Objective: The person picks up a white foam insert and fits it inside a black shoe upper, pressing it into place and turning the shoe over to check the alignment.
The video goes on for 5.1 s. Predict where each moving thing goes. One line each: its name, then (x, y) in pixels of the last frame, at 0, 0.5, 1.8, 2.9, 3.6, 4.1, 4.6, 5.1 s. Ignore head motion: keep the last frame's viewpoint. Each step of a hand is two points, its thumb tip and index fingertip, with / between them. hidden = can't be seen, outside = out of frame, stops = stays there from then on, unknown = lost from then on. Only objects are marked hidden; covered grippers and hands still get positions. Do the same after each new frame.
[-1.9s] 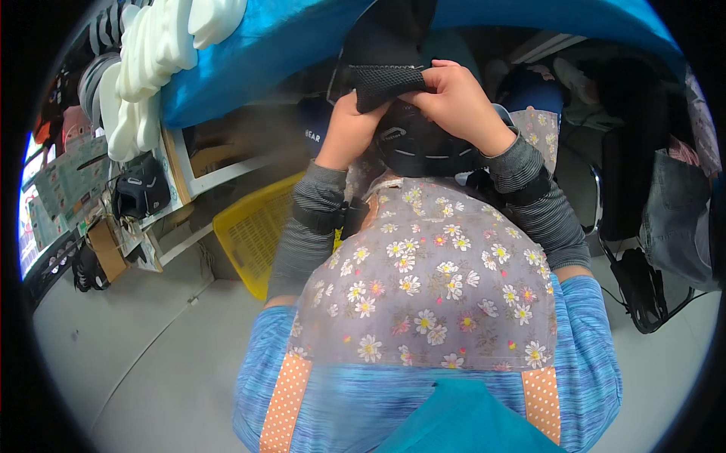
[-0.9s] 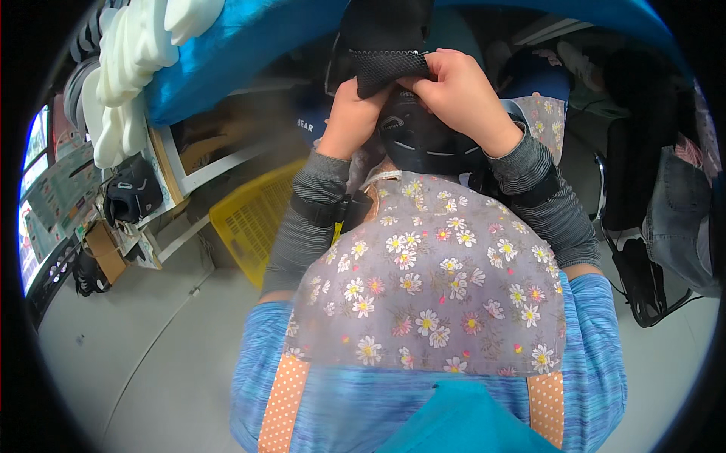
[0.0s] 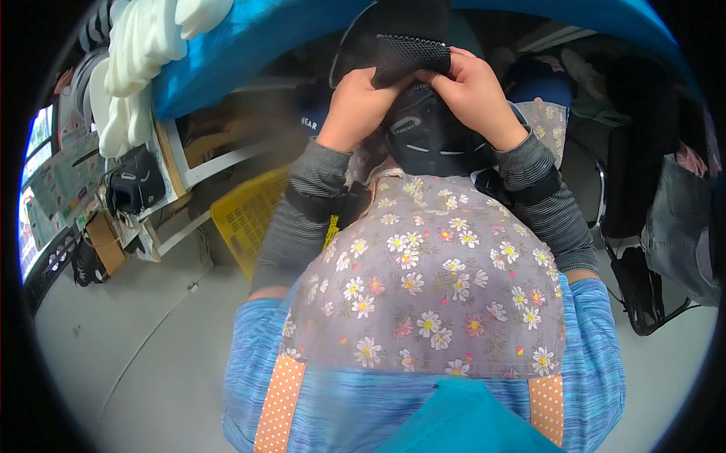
black shoe upper: (417, 86) (420, 89) (415, 79) (414, 73) (420, 68) (421, 63) (406, 64) (410, 92)
left hand: (406, 83)/(403, 79) (410, 83)/(405, 80) (404, 88)/(408, 78) (398, 77)/(401, 66) (330, 60)/(345, 43) (311, 46)/(332, 32) (369, 97)/(354, 101) (362, 42)/(350, 34)
right hand: (422, 74)/(416, 73) (429, 78)/(419, 76) (421, 79)/(413, 78) (422, 71)/(417, 64) (452, 123)/(434, 89) (494, 95)/(461, 82) (528, 103)/(459, 84) (460, 103)/(439, 91)

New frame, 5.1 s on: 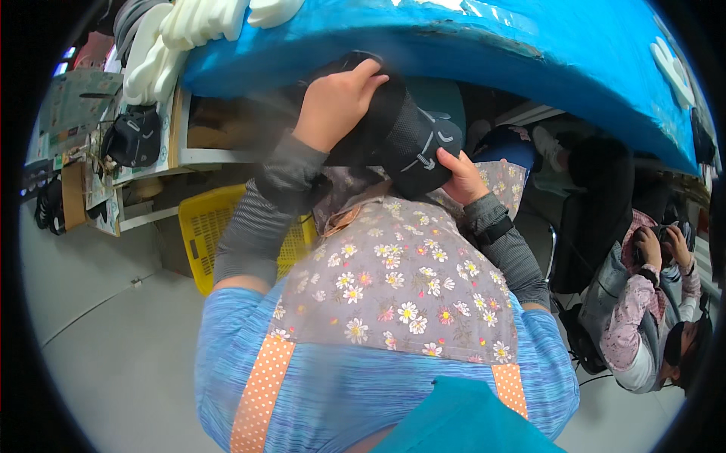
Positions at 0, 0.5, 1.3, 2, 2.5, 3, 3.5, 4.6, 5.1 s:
black shoe upper: (406, 130) (411, 122) (426, 133) (424, 134) (430, 123) (413, 124) (415, 137) stops
left hand: (386, 80)/(379, 72) (385, 76)/(381, 63) (403, 103)/(401, 98) (404, 109)/(399, 106) (404, 94)/(398, 92) (397, 99)/(393, 97) (396, 107)/(394, 104) (403, 112)/(399, 106) (405, 111)/(402, 105)

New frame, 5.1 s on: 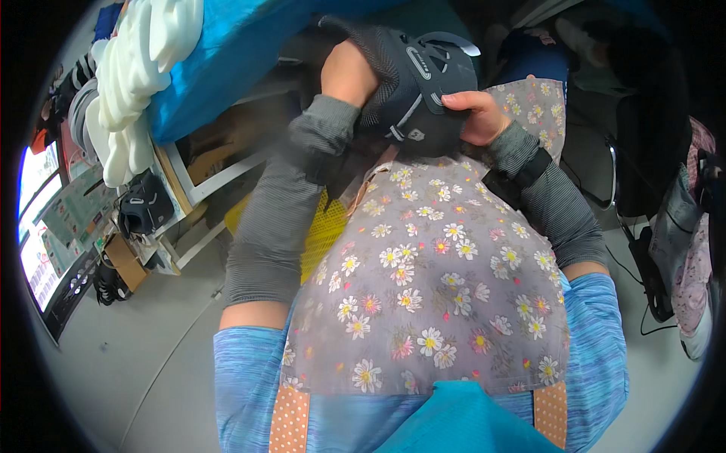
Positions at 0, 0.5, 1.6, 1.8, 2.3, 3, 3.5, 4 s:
black shoe upper: (413, 84) (418, 90) (394, 87) (382, 91) (372, 75) (400, 88) (401, 84) (410, 87)
left hand: (383, 58)/(377, 51) (391, 60)/(391, 53) (324, 81)/(341, 82) (345, 95)/(358, 92) (344, 33)/(326, 51) (370, 68)/(363, 70) (371, 65)/(371, 67) (384, 68)/(391, 62)
right hand: (448, 99)/(419, 95) (461, 94)/(425, 88) (441, 111)/(421, 89) (442, 109)/(420, 88) (450, 90)/(408, 83) (438, 109)/(413, 91) (445, 111)/(420, 96) (439, 112)/(415, 96)

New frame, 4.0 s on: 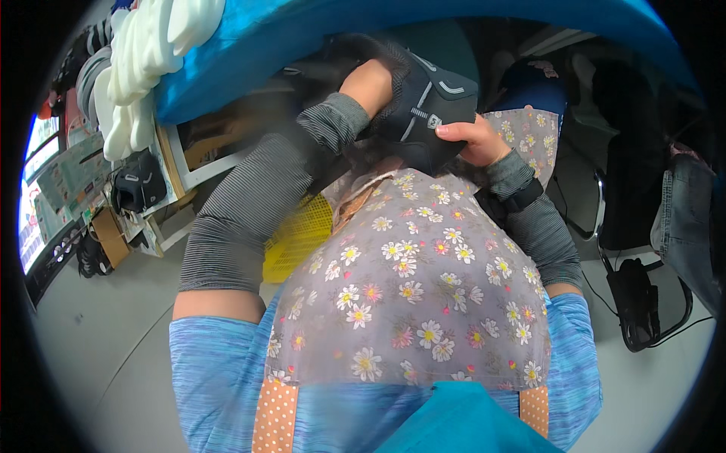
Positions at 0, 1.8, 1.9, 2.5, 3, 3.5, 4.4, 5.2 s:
black shoe upper: (417, 102) (418, 107) (416, 107) (428, 107) (417, 96) (400, 94) (397, 94) (417, 98)
left hand: (395, 80)/(403, 75) (403, 73)/(406, 71) (402, 72)/(404, 70) (408, 79)/(411, 77) (384, 78)/(391, 70) (374, 63)/(376, 55) (359, 133)/(354, 109) (396, 61)/(390, 44)
right hand: (442, 130)/(422, 111) (454, 113)/(433, 105) (454, 112)/(433, 105) (461, 110)/(444, 111) (440, 134)/(433, 106) (438, 127)/(432, 99) (462, 120)/(447, 97) (464, 120)/(440, 103)

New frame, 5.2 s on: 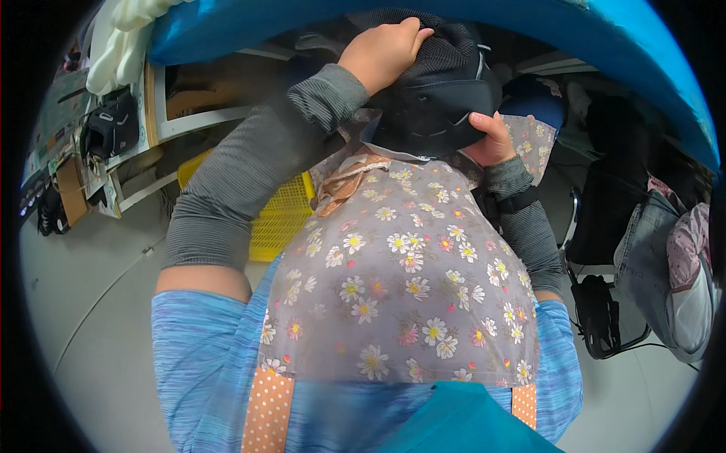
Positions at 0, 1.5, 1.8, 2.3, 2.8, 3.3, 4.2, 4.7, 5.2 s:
black shoe upper: (429, 85) (426, 89) (425, 92) (425, 96) (424, 99) (420, 101) stops
left hand: (416, 44)/(414, 28) (436, 18)/(417, 22) (436, 36)/(417, 39) (428, 17)/(418, 20) (427, 37)/(413, 43) (422, 29)/(400, 39) (418, 42)/(402, 51) (426, 38)/(412, 45) (422, 43)/(406, 50)
right hand: (472, 116)/(449, 95) (494, 98)/(459, 84) (485, 97)/(451, 84) (487, 103)/(451, 88) (482, 104)/(450, 91) (490, 107)/(453, 93) (487, 109)/(450, 95) (486, 102)/(451, 89) (486, 106)/(449, 95)

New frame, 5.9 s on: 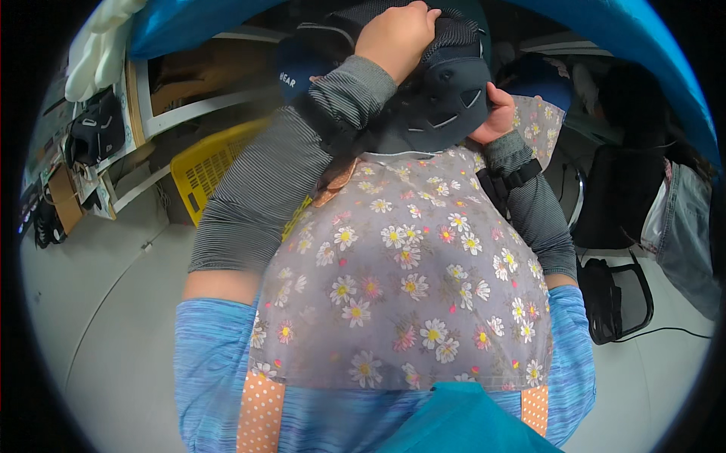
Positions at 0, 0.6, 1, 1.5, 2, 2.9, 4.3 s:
black shoe upper: (431, 82) (441, 63) (439, 64) (438, 63) (438, 62) (429, 58) (643, 89)
left hand: (437, 6)/(417, 17) (442, 4)/(420, 11) (438, 6)/(417, 15) (438, 9)/(416, 13) (433, 6)/(412, 13) (438, 10)/(416, 17) (76, 299)/(221, 192)
right hand: (494, 84)/(458, 70) (504, 88)/(468, 66) (502, 81)/(468, 67) (502, 79)/(466, 65) (501, 80)/(462, 63) (502, 75)/(462, 60) (677, 285)/(701, 172)

